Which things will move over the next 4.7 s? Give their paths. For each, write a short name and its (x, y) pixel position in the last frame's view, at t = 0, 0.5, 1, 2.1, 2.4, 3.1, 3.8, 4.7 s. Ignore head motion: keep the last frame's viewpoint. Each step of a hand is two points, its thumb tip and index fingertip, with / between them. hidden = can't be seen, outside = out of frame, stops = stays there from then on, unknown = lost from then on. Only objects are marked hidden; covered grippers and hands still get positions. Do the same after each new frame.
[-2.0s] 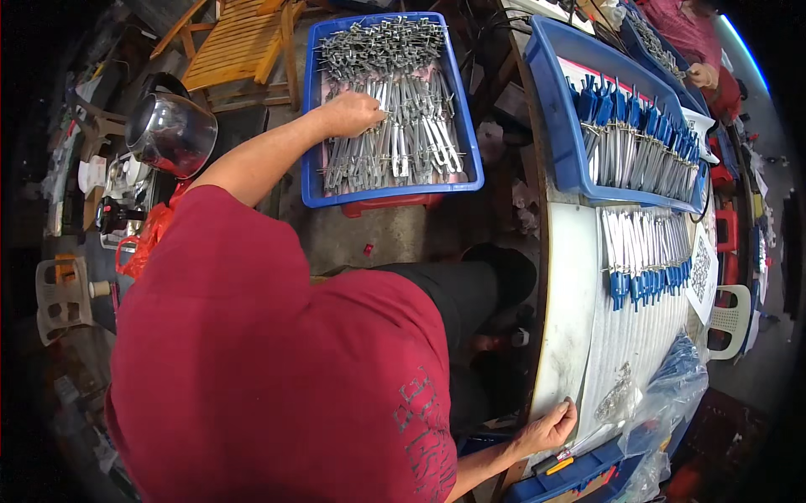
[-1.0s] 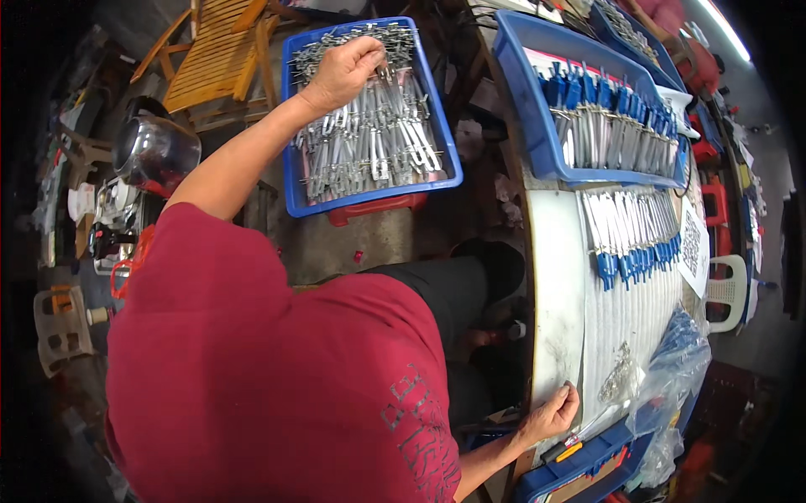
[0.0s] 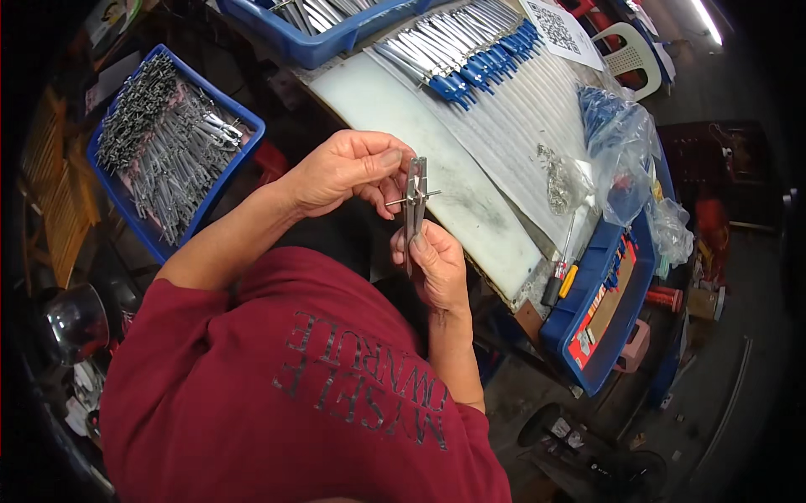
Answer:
metal drawing compass body: (414, 214) (425, 219) (428, 226) (429, 229) (427, 233) (426, 230) (425, 234) (423, 235)
left hand: (396, 160)/(417, 164) (424, 210)/(434, 204) (433, 215)/(436, 210) (432, 219)/(440, 214) (430, 220)/(435, 216) stops
right hand: (413, 232)/(398, 244) (427, 239)/(398, 241) (444, 228)/(441, 214) (448, 227)/(445, 219) (446, 231)/(444, 223) (446, 230)/(443, 223) (438, 233)/(438, 229) (447, 230)/(446, 225)

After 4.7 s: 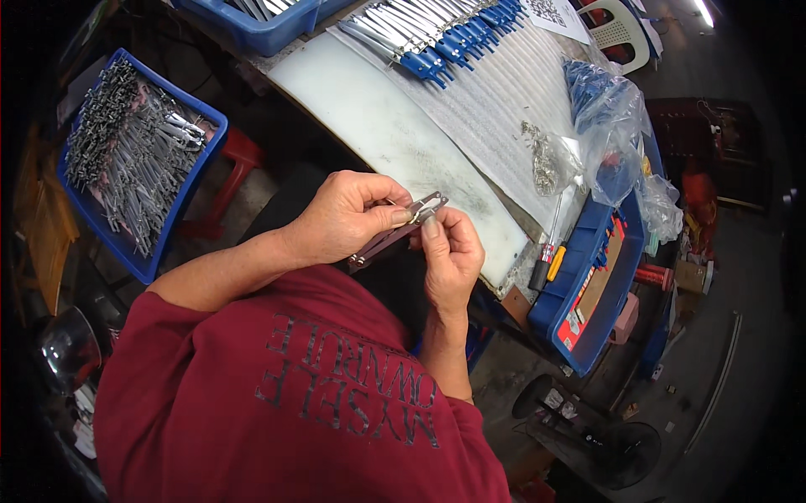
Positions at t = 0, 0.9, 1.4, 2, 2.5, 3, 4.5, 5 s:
metal drawing compass body: (399, 229) (407, 232) (405, 230) (406, 230) (412, 229) (423, 228) (412, 231) (414, 229)
left hand: (403, 214)/(409, 212) (410, 224)/(415, 222) (405, 227)/(407, 230) (408, 222)/(407, 227) (412, 226)/(413, 229) (413, 235)/(416, 236) (411, 231)/(410, 234) (413, 229)/(412, 232)
right hand: (425, 222)/(424, 216) (443, 213)/(439, 214) (437, 215)/(424, 218) (436, 212)/(426, 218) (425, 222)/(423, 218) (427, 218)/(431, 220) (440, 218)/(428, 224) (440, 220)/(431, 219)

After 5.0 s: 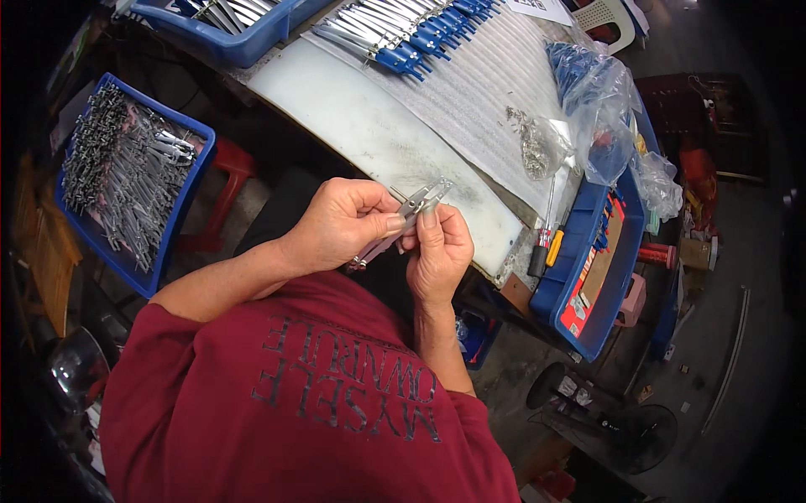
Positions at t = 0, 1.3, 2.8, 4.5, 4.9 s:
metal drawing compass body: (402, 223) (403, 232) (407, 204) (407, 228) (403, 239)
left hand: (400, 222)/(400, 226) (398, 231)/(398, 232) (396, 214)/(405, 191) (388, 233)/(396, 216) (386, 242)/(390, 229)
right hand: (426, 212)/(418, 212) (442, 204)/(435, 202) (438, 210)/(428, 215) (418, 221)/(416, 217) (416, 231)/(416, 231)

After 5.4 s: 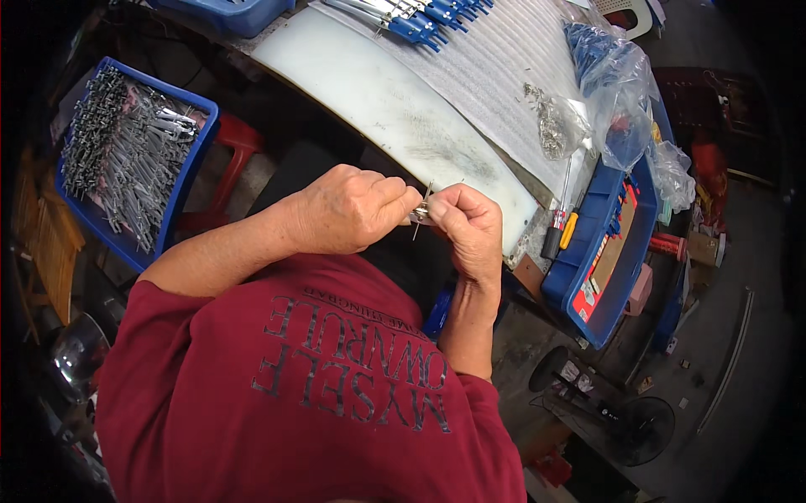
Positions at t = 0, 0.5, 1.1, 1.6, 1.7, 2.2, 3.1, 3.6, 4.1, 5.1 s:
metal drawing compass body: (416, 214) (410, 204) (408, 202) (400, 240) (398, 237) (408, 199) (413, 195) (415, 191) (434, 166) (428, 146)
left hand: (397, 219)/(403, 202) (392, 215)/(401, 194) (392, 212)/(400, 195) (395, 243)/(405, 250) (393, 242)/(402, 251) (409, 212)/(409, 196) (397, 204)/(407, 184) (399, 199)/(410, 179) (418, 172)/(428, 158) (413, 154)/(420, 140)
right hand: (434, 203)/(431, 211) (476, 190)/(446, 202) (457, 208)/(454, 196) (436, 247)/(448, 236) (435, 244)/(446, 236) (453, 198)/(450, 204) (478, 190)/(456, 201) (470, 191)/(452, 201) (498, 170)/(488, 185) (582, 98)/(582, 99)

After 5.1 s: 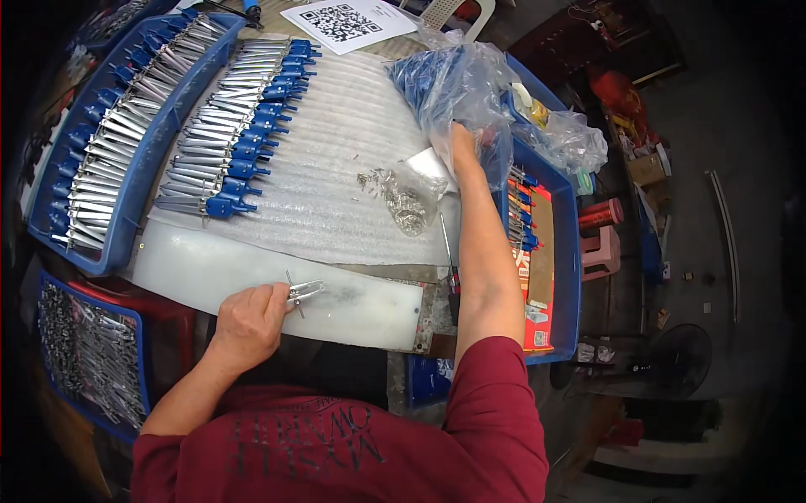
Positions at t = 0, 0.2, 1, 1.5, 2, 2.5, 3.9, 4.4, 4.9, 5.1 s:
metal drawing compass body: (291, 296) (290, 296) (289, 297) (291, 295) (294, 293) (285, 306) (290, 335) (292, 342) (297, 354) (298, 359)
blue plastic compass cap: hidden hidden hidden hidden (466, 130) (422, 206) (374, 288) (355, 331) (338, 352) (337, 356)
left hand: (284, 307)/(280, 296) (283, 307)/(279, 298) (283, 307)/(279, 298) (285, 307)/(280, 299) (289, 304)/(281, 300) (279, 317)/(276, 307) (285, 344)/(280, 333) (285, 351)/(282, 337) (290, 362)/(285, 350) (295, 366)/(286, 355)
right hand: (442, 130)/(444, 129) (443, 121)/(443, 122) (428, 120)/(430, 123) (426, 119)/(427, 121) (472, 130)/(468, 121) (415, 218)/(414, 191) (368, 302)/(385, 288) (355, 345)/(360, 321) (344, 362)/(342, 339) (344, 363)/(340, 343)

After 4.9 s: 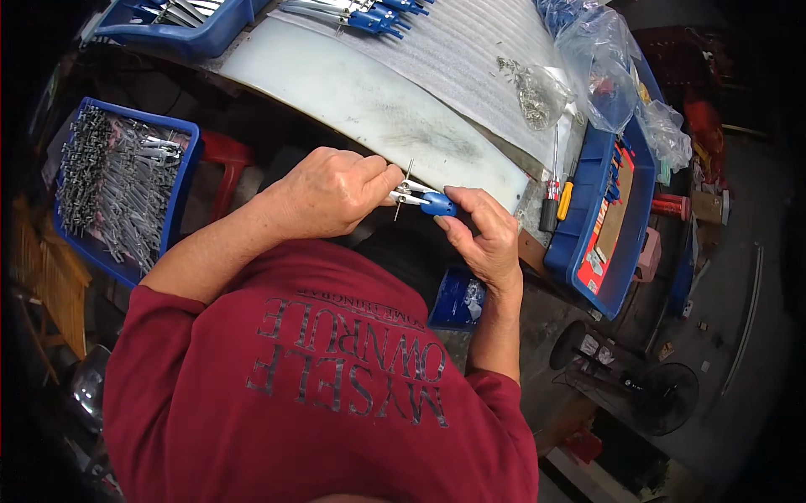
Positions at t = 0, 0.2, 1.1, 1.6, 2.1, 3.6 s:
metal drawing compass body: (397, 191) (396, 196) (394, 205) (396, 211) (397, 210) hidden
blue plastic compass cap: (438, 205) (437, 208) (437, 217) (436, 223) (435, 220) (425, 226)
left hand: (381, 200)/(387, 180) (388, 204)/(384, 187) (379, 217)/(385, 198) stops
right hand: (440, 219)/(450, 192) (439, 220)/(447, 194) (439, 227)/(449, 202) (434, 236)/(449, 208) (429, 236)/(446, 208) (420, 241)/(435, 216)

